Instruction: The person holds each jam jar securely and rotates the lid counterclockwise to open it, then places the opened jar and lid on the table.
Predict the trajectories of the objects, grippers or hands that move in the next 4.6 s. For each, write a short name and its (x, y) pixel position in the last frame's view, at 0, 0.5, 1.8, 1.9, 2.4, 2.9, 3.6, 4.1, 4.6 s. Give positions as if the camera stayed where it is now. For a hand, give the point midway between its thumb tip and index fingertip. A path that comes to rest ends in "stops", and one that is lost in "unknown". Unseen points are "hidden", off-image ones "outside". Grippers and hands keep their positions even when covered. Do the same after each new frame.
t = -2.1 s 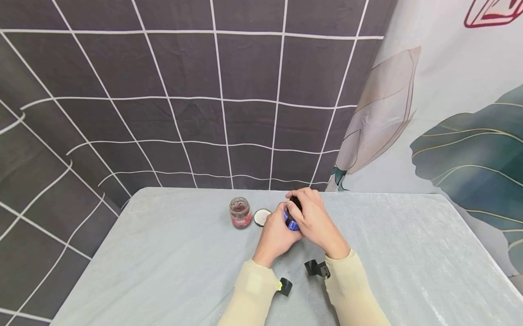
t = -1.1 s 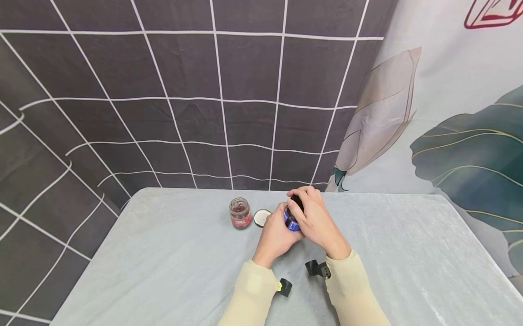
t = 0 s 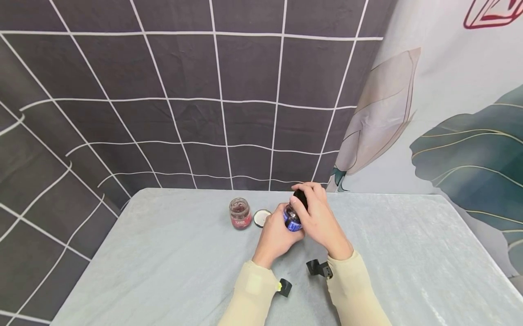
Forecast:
black jar lid with white lining: (300, 197) (303, 196) (312, 195) (311, 194) (314, 193) (315, 193) (315, 191) stops
left hand: (302, 218) (301, 218) (303, 214) (303, 214) (302, 212) (301, 211) (299, 210) stops
right hand: (296, 194) (299, 192) (309, 188) (308, 189) (310, 187) (311, 187) (314, 186) stops

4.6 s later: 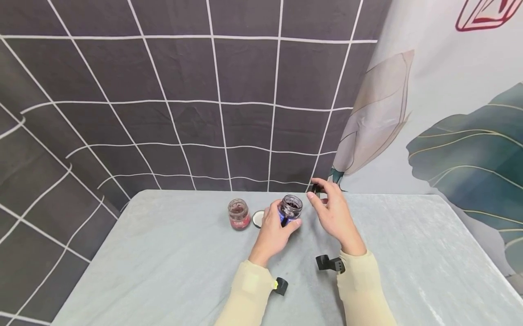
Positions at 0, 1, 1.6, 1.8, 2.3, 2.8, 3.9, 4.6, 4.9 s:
black jar lid with white lining: (317, 191) (321, 199) (318, 207) (318, 208) (321, 210) (321, 212) (320, 218) stops
right hand: (315, 187) (319, 198) (321, 206) (321, 206) (324, 209) (324, 212) (323, 218) stops

